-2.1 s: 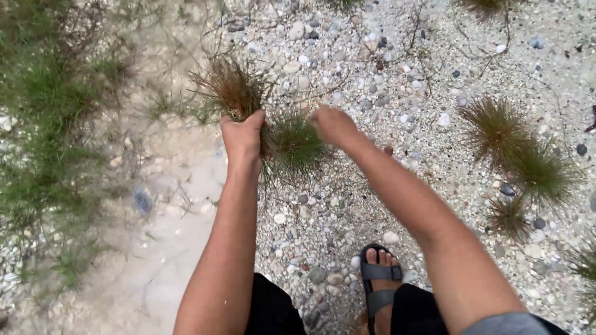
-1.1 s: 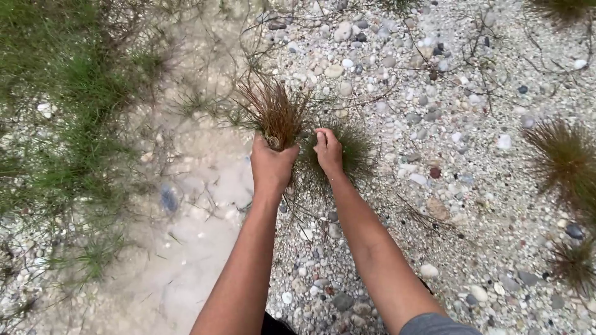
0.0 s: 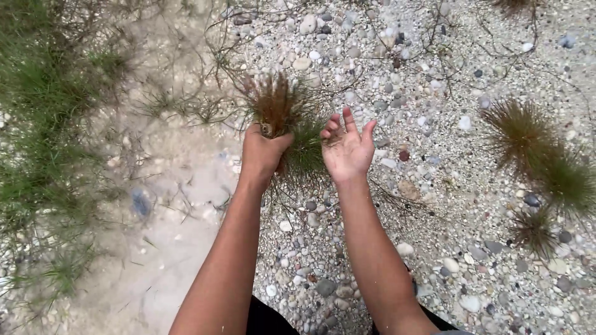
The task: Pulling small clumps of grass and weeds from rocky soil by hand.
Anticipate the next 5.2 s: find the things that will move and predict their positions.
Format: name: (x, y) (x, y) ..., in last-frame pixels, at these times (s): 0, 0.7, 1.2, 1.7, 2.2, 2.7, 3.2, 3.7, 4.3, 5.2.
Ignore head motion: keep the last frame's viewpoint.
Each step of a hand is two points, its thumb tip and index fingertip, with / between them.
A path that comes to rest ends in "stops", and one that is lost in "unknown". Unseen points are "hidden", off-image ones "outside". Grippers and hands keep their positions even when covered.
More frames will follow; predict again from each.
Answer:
bundle of brown and green grass: (274, 116) (233, 126) (227, 117) (229, 116) (228, 117) (236, 119) (248, 113) (270, 158) (283, 159) (288, 158)
left hand: (298, 139)/(277, 125) (249, 144)/(234, 137) (252, 137)/(234, 130) (256, 135)/(236, 131) (257, 137)/(237, 131) (265, 141)/(239, 135) (274, 120)/(251, 121) (284, 161)/(262, 172) (300, 166)/(278, 170) (304, 169)/(289, 172)
right hand: (377, 122)/(346, 109) (293, 157)/(311, 147) (299, 152)/(309, 168) (303, 162)/(312, 148) (305, 162)/(307, 161) (308, 179)/(305, 190) (281, 141)/(279, 139) (316, 170)/(320, 151) (307, 172)/(308, 168) (310, 181)/(312, 184)

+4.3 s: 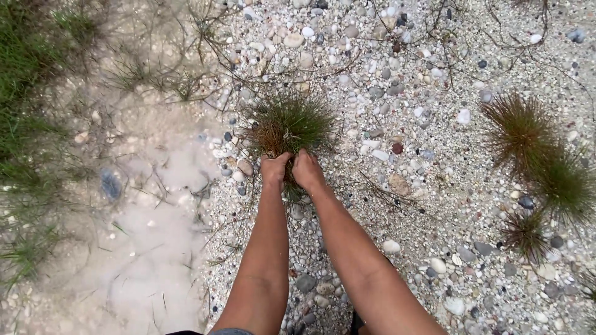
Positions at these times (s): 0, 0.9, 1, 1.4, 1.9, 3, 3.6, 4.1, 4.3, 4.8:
bundle of brown and green grass: (274, 144) (280, 144) (280, 145) (274, 143) (247, 157) (264, 145) stops
left hand: (291, 153)/(268, 156) (295, 156)/(280, 158) (296, 157)/(280, 159) (295, 151)/(277, 153) (257, 164)/(241, 171) (287, 151)/(263, 156) (279, 152)/(257, 157) (284, 153)/(257, 159) (286, 155)/(259, 159) (278, 158)/(265, 158)
right hand: (298, 160)/(299, 155) (301, 170)/(303, 172) (302, 169)/(301, 172) (306, 178)/(299, 183) (322, 153)/(315, 162) (317, 144)/(319, 142) (303, 154)/(306, 164) (312, 157)/(313, 170) (306, 147)/(313, 142) (309, 151)/(312, 152)

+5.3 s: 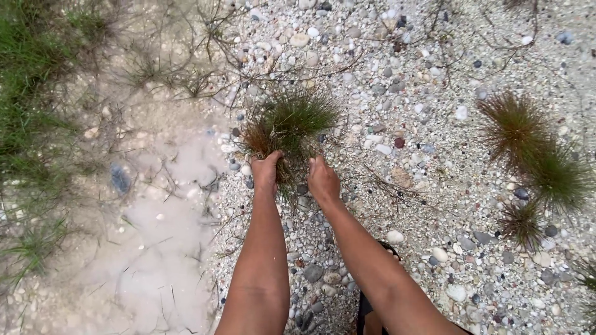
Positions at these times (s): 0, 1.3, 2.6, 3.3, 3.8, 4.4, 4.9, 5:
bundle of brown and green grass: (266, 144) (257, 147) (267, 115) (264, 95) (172, 120) (276, 137) (235, 153) (234, 154)
left hand: (285, 151)/(257, 158) (265, 140)/(267, 146) (278, 111)/(282, 115) (287, 88)/(287, 86) (184, 108)/(184, 109) (297, 142)/(295, 144) (256, 149)/(251, 151) (258, 154)/(254, 155)
right hand: (312, 161)/(312, 171) (324, 139)/(323, 132) (352, 53)/(342, 75) (297, 114)/(302, 120) (319, 151)/(323, 151) (338, 112)/(324, 106) (320, 141)/(314, 136) (311, 146)/(314, 135)

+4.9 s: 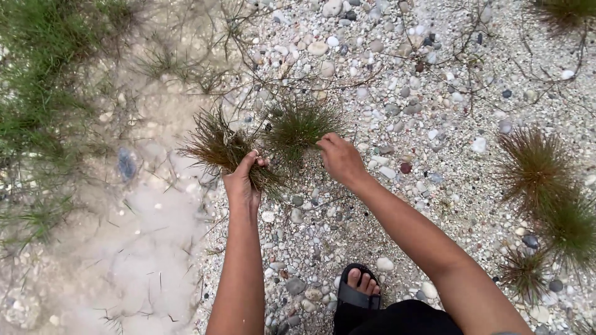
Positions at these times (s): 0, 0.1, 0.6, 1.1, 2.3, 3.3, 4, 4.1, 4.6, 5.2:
bundle of brown and green grass: (233, 154) (232, 155) (249, 159) (249, 161) (247, 162) (254, 159) (260, 153) (256, 155) (254, 156) (249, 158)
left hand: (254, 153)/(250, 153) (255, 158)/(252, 158) (271, 165)/(264, 164) (271, 165)/(269, 163) (271, 169)/(267, 167) (276, 169)/(275, 166) (278, 157)/(270, 164) (274, 157)/(261, 168) (272, 160)/(273, 160) (274, 164)/(273, 166)
right hand: (323, 152)/(317, 146) (313, 155)/(319, 143) (315, 156)/(318, 159) (330, 159)/(327, 167) (318, 149)/(321, 147) (320, 165)/(320, 168) (285, 160)/(285, 159) (281, 155)/(284, 153) (310, 151)/(315, 151) (304, 159)/(314, 163)

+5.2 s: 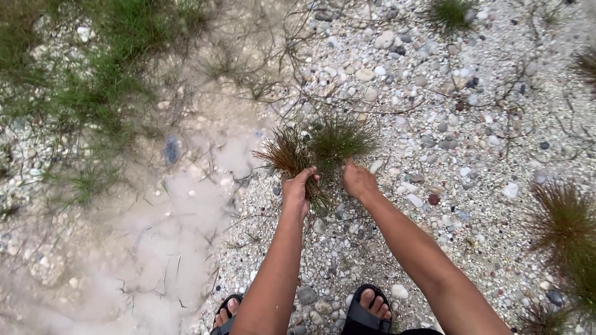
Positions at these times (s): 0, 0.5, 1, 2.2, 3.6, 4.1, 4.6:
bundle of brown and green grass: (292, 162) (319, 159) (303, 163) (286, 159) (309, 166) (288, 163) (298, 165)
left hand: (314, 171)/(312, 173) (339, 165)/(336, 167) (318, 173)/(313, 177) (306, 166)/(302, 168) (329, 173)/(321, 170) (306, 166)/(301, 168) (311, 177)/(305, 175)
right hand: (340, 172)/(347, 178) (384, 158)/(379, 162) (358, 170)/(356, 173) (346, 161)/(354, 152) (332, 190)/(331, 191) (354, 158)/(358, 157) (349, 172)/(346, 174)

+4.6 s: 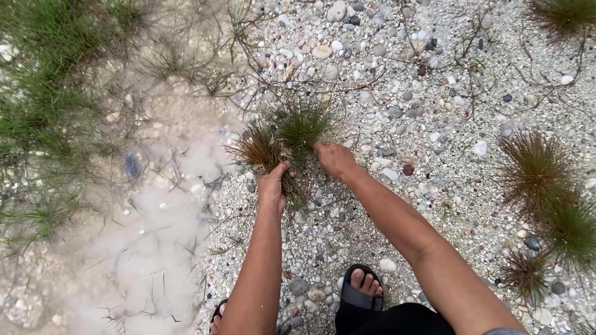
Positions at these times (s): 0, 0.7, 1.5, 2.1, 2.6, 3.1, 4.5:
bundle of brown and green grass: (267, 158) (289, 144) (260, 153) (263, 154) (260, 162) stops
left hand: (283, 169)/(278, 168) (308, 153)/(297, 152) (275, 151)/(272, 153) (276, 160)/(274, 163) (277, 167)/(275, 169) (279, 169)/(273, 168) (275, 173)/(261, 171)
right hand: (322, 156)/(320, 158) (308, 171)/(311, 178) (328, 140)/(331, 147) (331, 104)/(321, 113) (329, 112)/(318, 126) (336, 115)/(325, 120) (327, 147)/(326, 153)

